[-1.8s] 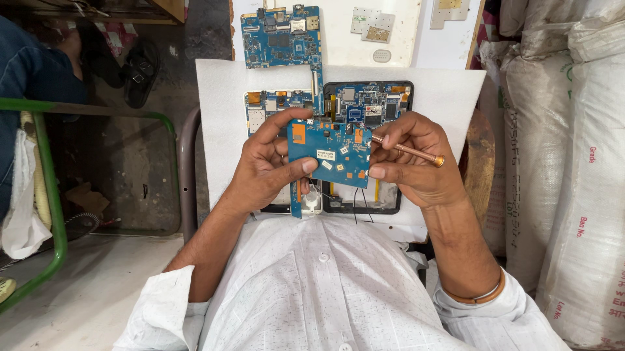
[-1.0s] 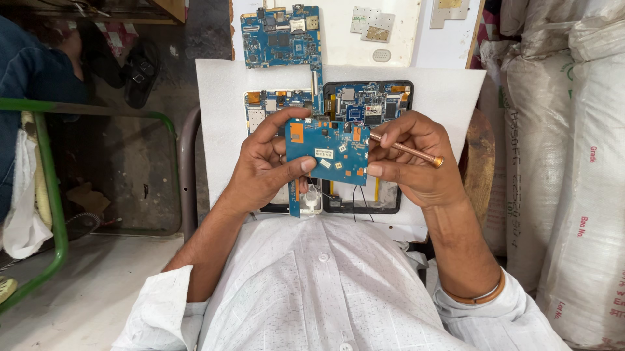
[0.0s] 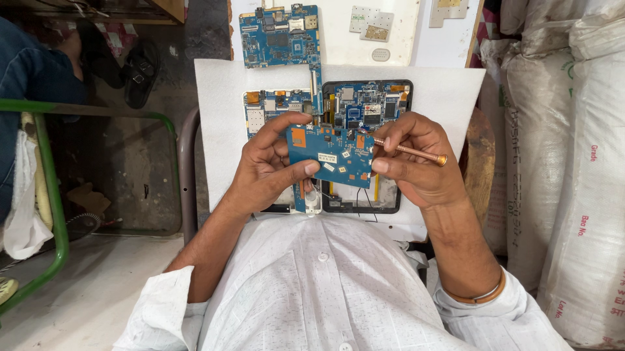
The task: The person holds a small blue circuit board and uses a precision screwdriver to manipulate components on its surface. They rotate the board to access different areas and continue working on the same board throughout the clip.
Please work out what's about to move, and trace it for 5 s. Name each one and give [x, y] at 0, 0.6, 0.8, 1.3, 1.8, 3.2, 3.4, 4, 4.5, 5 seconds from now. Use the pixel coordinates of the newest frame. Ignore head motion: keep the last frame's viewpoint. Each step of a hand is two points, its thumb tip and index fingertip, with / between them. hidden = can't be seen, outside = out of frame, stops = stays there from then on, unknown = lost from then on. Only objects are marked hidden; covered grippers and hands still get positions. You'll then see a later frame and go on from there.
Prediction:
blue L-shaped circuit board: [331, 155] [330, 156] [331, 157] [325, 146] [335, 130] [395, 197] [394, 216] [487, 236] [458, 227] [350, 136]
copper precision screwdriver: [410, 150] [410, 151] [410, 153] [409, 142] [413, 139] [446, 200] [443, 216] [539, 253] [522, 252] [418, 171]
left hand: [314, 165]/[308, 116] [313, 166]/[308, 118] [313, 167]/[308, 119] [309, 160]/[299, 107] [294, 153]/[304, 126] [246, 193]/[235, 152] [328, 187]/[318, 144] [430, 247]/[449, 201] [433, 234]/[435, 181] [322, 143]/[329, 125]
right hand: [379, 165]/[391, 148] [378, 166]/[391, 151] [378, 168]/[393, 156] [379, 149]/[393, 134] [381, 138]/[399, 125] [423, 194]/[438, 185] [422, 216]/[435, 208] [516, 241]/[531, 249] [495, 243]/[511, 242] [395, 173]/[408, 161]

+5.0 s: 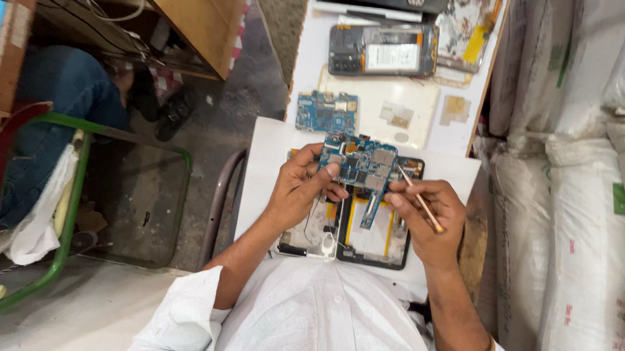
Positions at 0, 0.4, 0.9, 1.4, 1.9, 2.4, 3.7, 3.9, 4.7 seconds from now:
blue L-shaped circuit board: [358, 164] [361, 143] [361, 135] [356, 132] [358, 133] [363, 139] [375, 158] [374, 158] [361, 161]
copper precision screwdriver: [420, 199] [423, 175] [428, 165] [425, 163] [427, 164] [429, 169] [443, 158] [442, 157] [428, 174]
left hand: [333, 169]/[339, 152] [329, 158]/[336, 138] [325, 156]/[333, 128] [324, 154]/[326, 123] [325, 155]/[328, 125] [328, 160]/[331, 131] [341, 179]/[341, 152] [341, 178]/[341, 152] [334, 152]/[335, 133]
right hand: [399, 200]/[410, 190] [398, 173]/[412, 164] [401, 161]/[418, 153] [400, 159]/[414, 153] [402, 160]/[416, 154] [402, 160]/[417, 158] [418, 144]/[437, 149] [417, 146]/[436, 148] [398, 165]/[421, 164]

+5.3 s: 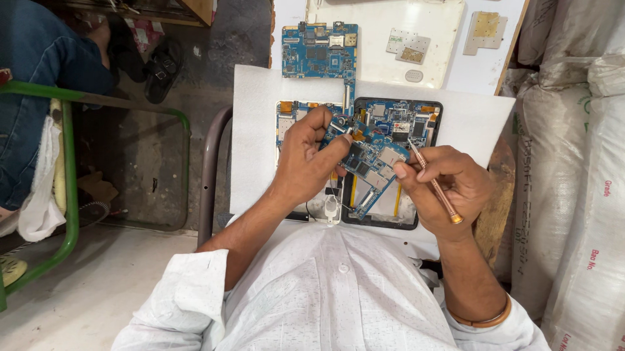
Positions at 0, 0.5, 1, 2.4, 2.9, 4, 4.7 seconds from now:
blue L-shaped circuit board: [366, 158] [375, 153] [379, 150] [375, 157] [376, 153] [389, 149] [385, 152]
copper precision screwdriver: [435, 182] [448, 166] [453, 159] [450, 164] [447, 166] [465, 155] [454, 162]
left hand: [347, 136]/[338, 139] [348, 143]/[356, 125] [332, 143]/[352, 127] [333, 135]/[333, 162] [337, 131]/[335, 155] [345, 150]/[343, 124] [343, 145]/[344, 138]
right hand: [400, 170]/[421, 171] [420, 154]/[439, 158] [426, 144]/[446, 151] [424, 150]/[443, 158] [421, 150]/[441, 156] [438, 139]/[459, 149] [425, 146]/[446, 154]

